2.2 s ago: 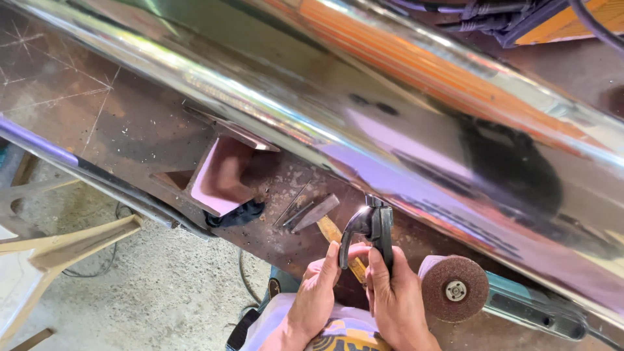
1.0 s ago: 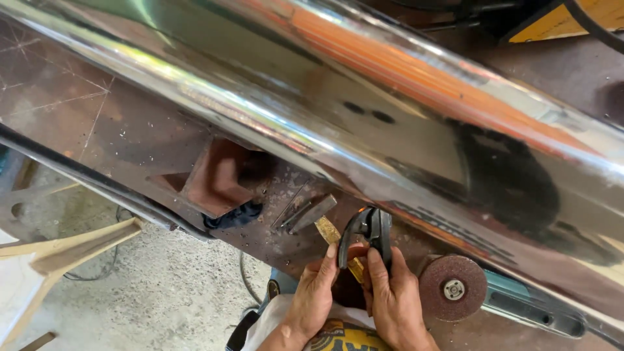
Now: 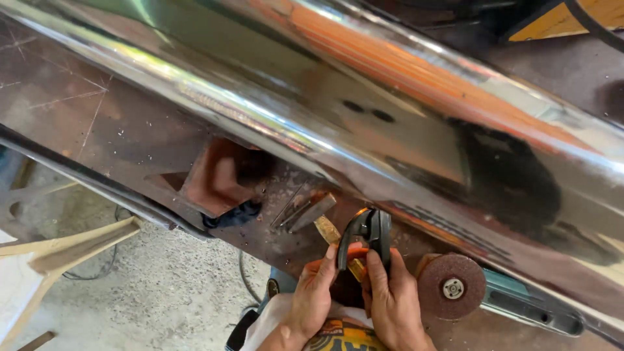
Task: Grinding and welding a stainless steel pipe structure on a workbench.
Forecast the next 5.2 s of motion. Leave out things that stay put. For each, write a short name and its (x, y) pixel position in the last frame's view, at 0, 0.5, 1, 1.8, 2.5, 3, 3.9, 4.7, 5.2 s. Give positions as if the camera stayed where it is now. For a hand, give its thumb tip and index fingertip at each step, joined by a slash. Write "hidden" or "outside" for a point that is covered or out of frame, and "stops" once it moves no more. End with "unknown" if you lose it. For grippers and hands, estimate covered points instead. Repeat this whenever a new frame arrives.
black welding electrode holder: (376, 237) (376, 238) (380, 237) (397, 233) (379, 212) outside outside stops
yellow-handled hammer: (333, 238) (333, 238) (333, 238) (333, 238) (333, 238) (333, 238) (391, 269) (366, 247) (368, 235)
left hand: (334, 251)/(363, 251) (334, 250)/(366, 253) (334, 251)/(362, 261) (358, 225)/(374, 212) (339, 208)/(353, 193) (342, 248)/(351, 236) (367, 258)/(353, 263) (244, 246)/(230, 238) (258, 222)/(256, 201)
right hand: (373, 258)/(365, 266) (372, 258)/(366, 269) (377, 259)/(366, 260) (387, 247)/(376, 250) (370, 218)/(360, 228) outside (430, 316)/(440, 291) (373, 254)/(379, 264) (367, 246)/(376, 255)

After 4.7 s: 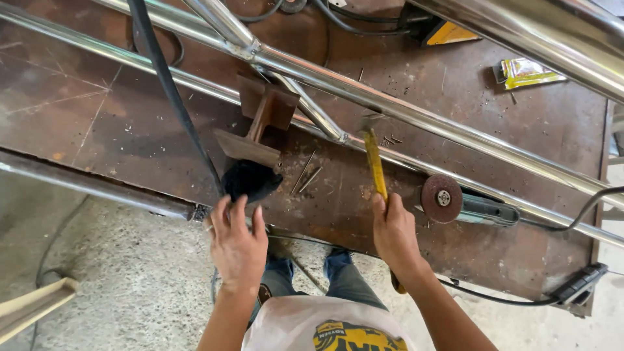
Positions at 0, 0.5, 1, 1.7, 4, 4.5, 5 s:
yellow-handled hammer: (378, 180) (377, 175) (387, 177) (395, 242) (377, 236) stops
black rag: (251, 180) (257, 181) (269, 183) (353, 140) (301, 185) stops
teal angle grinder: (471, 207) (471, 207) (471, 207) (471, 207) (472, 218) (449, 216) (430, 194)
left hand: (258, 211)/(246, 203) (264, 196)/(261, 176) (270, 192)/(267, 179) (357, 152)/(363, 133) unknown
right hand: (376, 201)/(380, 213) (371, 193)/(375, 207) (377, 198)/(378, 210) (393, 263)/(396, 252) (472, 230)/(456, 210) (476, 238)/(436, 217) (464, 252)/(448, 213)

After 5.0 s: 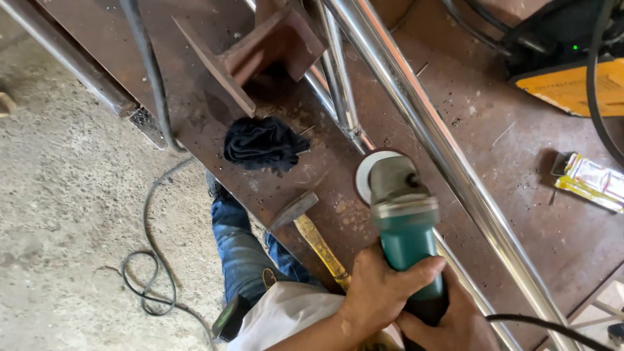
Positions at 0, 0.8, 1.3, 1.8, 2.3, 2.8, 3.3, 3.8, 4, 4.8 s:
teal angle grinder: (409, 244) (416, 215) (421, 211) (427, 211) (424, 207) (423, 210) (426, 244) (414, 238) (411, 237) (409, 230)
left hand: (436, 266)/(417, 261) (439, 229)/(425, 231) (445, 224)/(431, 229) (445, 215)/(429, 228) (440, 210)/(424, 229) (439, 214)/(420, 227) (441, 250)/(433, 241) (430, 237)/(414, 242) (429, 238)/(414, 245) (424, 232)/(413, 235)
right hand: (404, 320)/(412, 269) (409, 286)/(410, 247) (409, 282)/(411, 242) (412, 280)/(415, 245) (409, 277)/(413, 234) (410, 276)/(416, 233) (412, 279)/(417, 251) (403, 260)/(407, 245) stops

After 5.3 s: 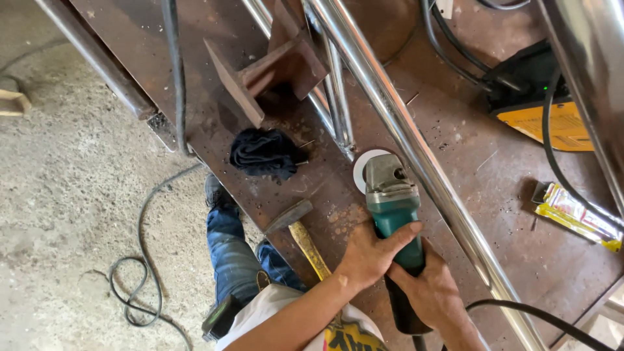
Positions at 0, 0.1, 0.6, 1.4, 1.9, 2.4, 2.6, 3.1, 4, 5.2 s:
teal angle grinder: (398, 232) (395, 229) (395, 228) (402, 228) (401, 223) (401, 217) (408, 216) (405, 206) stops
left hand: (415, 231)/(409, 233) (413, 228)/(404, 235) (411, 225)/(405, 230) (414, 226)/(411, 231) (413, 219)/(408, 225) (412, 215)/(409, 217) (420, 211)/(415, 221) (417, 187)/(403, 214) (419, 186)/(400, 217) (418, 184)/(396, 217)
right hand: (390, 268)/(398, 256) (390, 266)/(399, 252) (391, 266)/(402, 249) (396, 270)/(409, 247) (397, 267)/(408, 245) (398, 264)/(412, 242) (401, 259)/(415, 239) (413, 229)/(410, 222) (410, 227)/(401, 226) (409, 229)/(399, 229)

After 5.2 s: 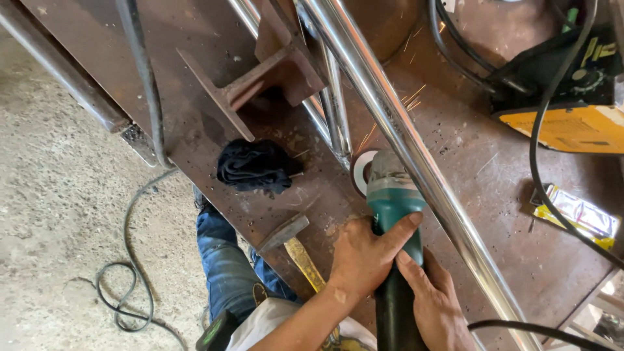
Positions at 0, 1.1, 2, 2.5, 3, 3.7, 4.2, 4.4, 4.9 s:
teal angle grinder: (396, 234) (392, 239) (391, 236) (397, 235) (393, 231) (394, 229) (395, 234) (403, 257) (392, 243)
left hand: (414, 221)/(390, 250) (406, 236)/(390, 251) (405, 233)/(389, 244) (408, 229)/(394, 246) (405, 220)/(390, 242) (406, 216)/(391, 240) (407, 222)/(396, 243) (418, 257)/(410, 263) (408, 239)/(402, 241)
right hand: (403, 258)/(392, 253) (396, 271)/(394, 254) (395, 270)/(394, 252) (398, 267)/(397, 253) (395, 260)/(394, 249) (396, 257)/(396, 248) (398, 263)/(400, 251) (410, 295)/(411, 268) (397, 273)/(398, 253)

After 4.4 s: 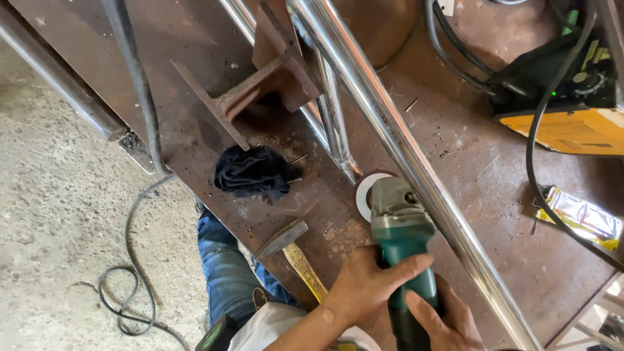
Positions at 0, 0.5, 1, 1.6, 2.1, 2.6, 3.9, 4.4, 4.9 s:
teal angle grinder: (407, 261) (395, 247) (397, 245) (395, 245) (396, 245) (405, 249) (364, 251) stops
left hand: (421, 264)/(413, 268) (411, 245)/(405, 246) (411, 244)/(401, 249) (409, 241)/(401, 248) (408, 244)/(401, 251) (415, 245)/(403, 262) (381, 231)/(359, 257) (378, 223)/(359, 251) (382, 228)/(361, 252)
right hand: (414, 299)/(415, 272) (400, 277)/(401, 256) (401, 279)/(401, 263) (399, 277)/(400, 261) (402, 281)/(407, 263) (399, 283)/(405, 266) (357, 258)/(357, 270) (355, 250)/(354, 261) (359, 255)/(358, 266)

